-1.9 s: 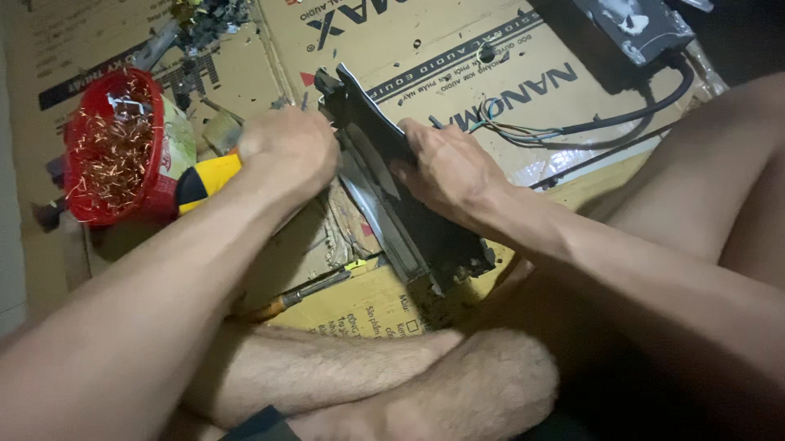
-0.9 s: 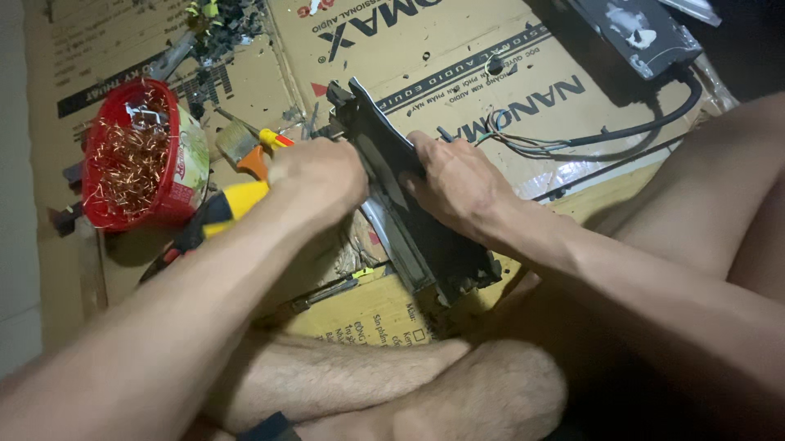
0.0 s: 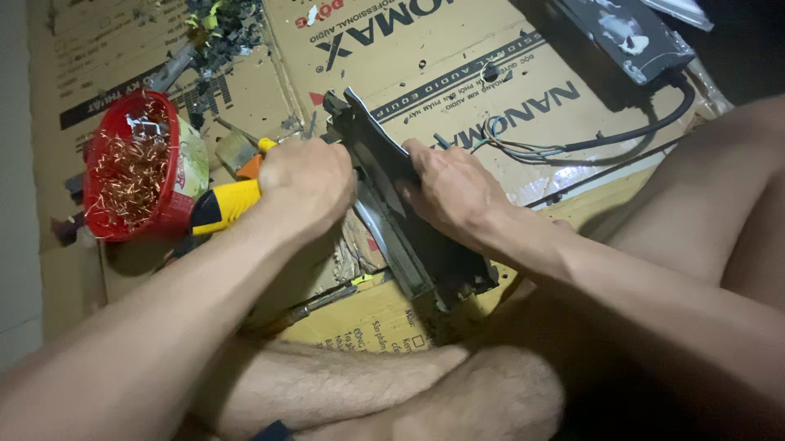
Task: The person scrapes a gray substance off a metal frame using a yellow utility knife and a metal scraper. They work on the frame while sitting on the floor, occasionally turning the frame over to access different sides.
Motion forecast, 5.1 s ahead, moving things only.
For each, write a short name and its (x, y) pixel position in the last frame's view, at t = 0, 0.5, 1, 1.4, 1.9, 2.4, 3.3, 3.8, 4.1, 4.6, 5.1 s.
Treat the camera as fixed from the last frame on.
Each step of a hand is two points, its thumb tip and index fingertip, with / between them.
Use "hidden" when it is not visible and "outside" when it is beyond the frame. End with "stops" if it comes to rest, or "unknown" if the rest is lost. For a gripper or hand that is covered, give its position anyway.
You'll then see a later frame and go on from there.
yellow and black utility knife: (247, 196) (249, 205) (245, 199) (242, 203) (232, 186) (238, 182) (242, 215) (233, 208) (235, 207) (232, 198) (239, 226)
left hand: (325, 175)/(324, 185) (328, 179)/(322, 184) (332, 183)/(325, 188) (329, 176)/(315, 189) (331, 151)/(307, 173) (318, 154)/(300, 170) (346, 168)/(318, 189) (334, 158)/(308, 181) (340, 165)/(313, 181) (335, 159)/(309, 176) (346, 180)/(321, 197)

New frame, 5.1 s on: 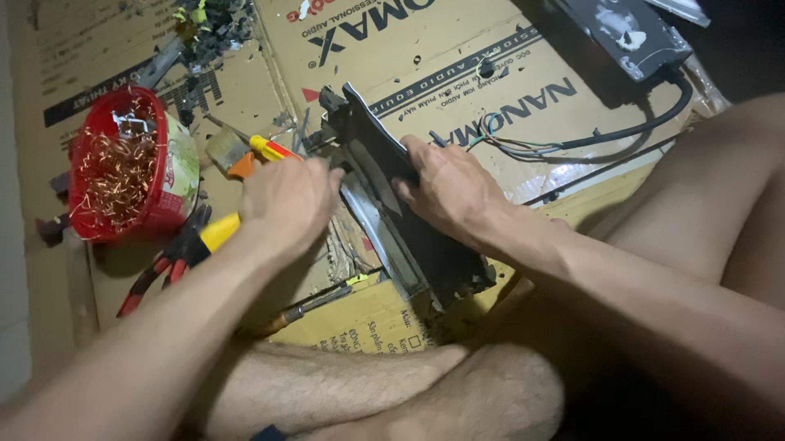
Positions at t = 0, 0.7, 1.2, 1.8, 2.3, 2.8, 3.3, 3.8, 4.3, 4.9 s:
dark metal frame: (402, 205) (411, 195) (405, 190) (404, 190) (396, 195) (395, 190) (380, 180) (376, 180) (372, 170) (373, 177)
yellow and black utility knife: (229, 228) (215, 304) (210, 226) (222, 321) (229, 328) (240, 310) (221, 363) hidden hidden (204, 355)
left hand: (339, 180)/(314, 198) (350, 208)/(337, 246) (324, 170)/(297, 180) (346, 235)/(334, 255) (361, 228)/(345, 248) (359, 232)/(339, 247) (371, 265)/(353, 286) (347, 245)/(340, 260) (339, 229)/(335, 267) (339, 259)/(332, 272)
right hand: (409, 184)/(406, 169) (416, 161)/(418, 104) (367, 229)/(371, 187) (424, 176)/(443, 137) (426, 213)/(432, 188) (423, 210)/(433, 187) (409, 201)/(423, 177) (409, 202)/(420, 175) (389, 201)/(381, 196) (403, 217)/(431, 191)

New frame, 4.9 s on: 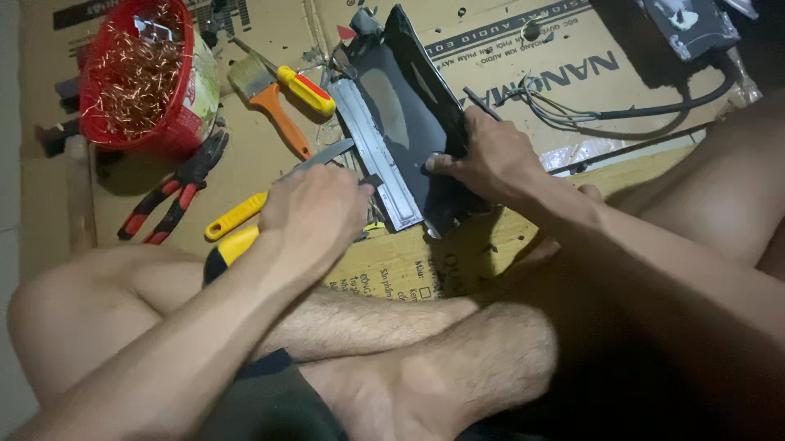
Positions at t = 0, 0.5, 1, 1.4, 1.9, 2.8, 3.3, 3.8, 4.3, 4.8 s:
dark metal frame: (405, 123) (405, 124) (406, 120) (402, 120) (397, 124) (393, 126) (380, 132) (381, 133) (385, 129) (378, 131)
yellow and black utility knife: (244, 243) (258, 284) (168, 223) (222, 185) (223, 192) stops
orange-handled metal scraper: (308, 250) (308, 250) (308, 250) (308, 250) (316, 249) (388, 231) (389, 236) (394, 233) (393, 234) (383, 241)
left hand: (364, 196)/(351, 212) (378, 222)/(362, 243) (288, 170)/(278, 165) (306, 196)/(285, 177) (297, 265)/(304, 254) (356, 239)/(366, 241) (361, 262)/(386, 240) (353, 267)/(387, 229) (357, 268)/(383, 231) (344, 275)/(373, 239)
right hand: (429, 167)/(460, 147) (428, 162)/(454, 142) (430, 163)/(457, 140) (429, 163)/(458, 134) (425, 163)/(453, 133) (429, 164)/(448, 132) (418, 163)/(436, 126) (416, 165)/(440, 137) (421, 162)/(445, 133) (416, 163)/(433, 131)

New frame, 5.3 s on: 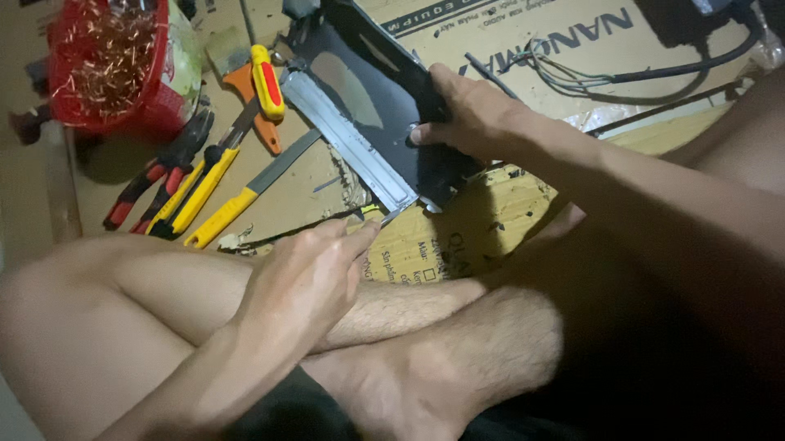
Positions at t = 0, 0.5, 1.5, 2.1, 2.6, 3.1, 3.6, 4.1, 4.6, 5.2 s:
orange-handled metal scraper: (385, 220) (391, 213) (387, 209) (391, 210) (388, 210) (389, 208) (391, 210) (391, 208) (398, 201) (402, 203)
left hand: (349, 260)/(376, 223) (354, 252)/(381, 214) (337, 235)/(372, 213) (365, 251)/(380, 211) (353, 263)/(375, 207) (356, 253)/(377, 209) (366, 256)/(380, 212) (360, 257)/(379, 211) (370, 251)/(386, 209) (383, 272)/(396, 228)
right hand: (416, 137)/(436, 102) (412, 137)/(436, 109) (410, 137)/(435, 103) (410, 136)/(429, 100) (409, 141)/(432, 111) (408, 138)/(425, 99) (413, 142)/(437, 105) (408, 139)/(431, 111) (402, 145)/(428, 112) (402, 143)/(425, 112)

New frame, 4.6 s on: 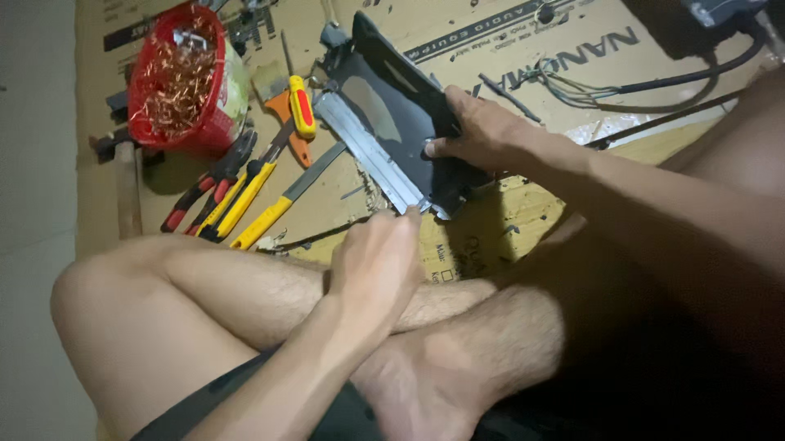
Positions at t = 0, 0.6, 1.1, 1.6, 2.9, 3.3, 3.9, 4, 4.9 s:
orange-handled metal scraper: (421, 208) (424, 209) (415, 213) (406, 218) (402, 222) (403, 215) (415, 210) (409, 214) (404, 213)
left hand: (393, 251)/(409, 214) (405, 268)/(417, 230) (369, 263)/(382, 242) (382, 257)/(389, 226) (374, 240)/(399, 220) (376, 233)/(398, 217) (394, 226)/(406, 235) (386, 234)/(404, 225) (376, 226)/(396, 216)

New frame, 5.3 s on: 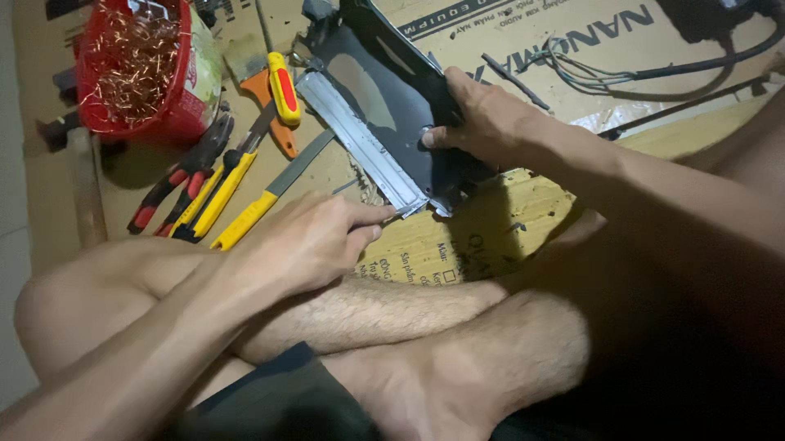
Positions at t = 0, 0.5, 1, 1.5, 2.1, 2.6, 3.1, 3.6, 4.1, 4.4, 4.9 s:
left hand: (370, 227)/(393, 212) (378, 236)/(402, 218) (378, 226)/(398, 210) (383, 235)/(396, 216) (370, 243)/(391, 217) (378, 236)/(396, 216) (374, 241)/(398, 217) (385, 236)/(397, 213) (383, 241)/(403, 221) (388, 244)/(411, 226) (358, 248)/(386, 218)

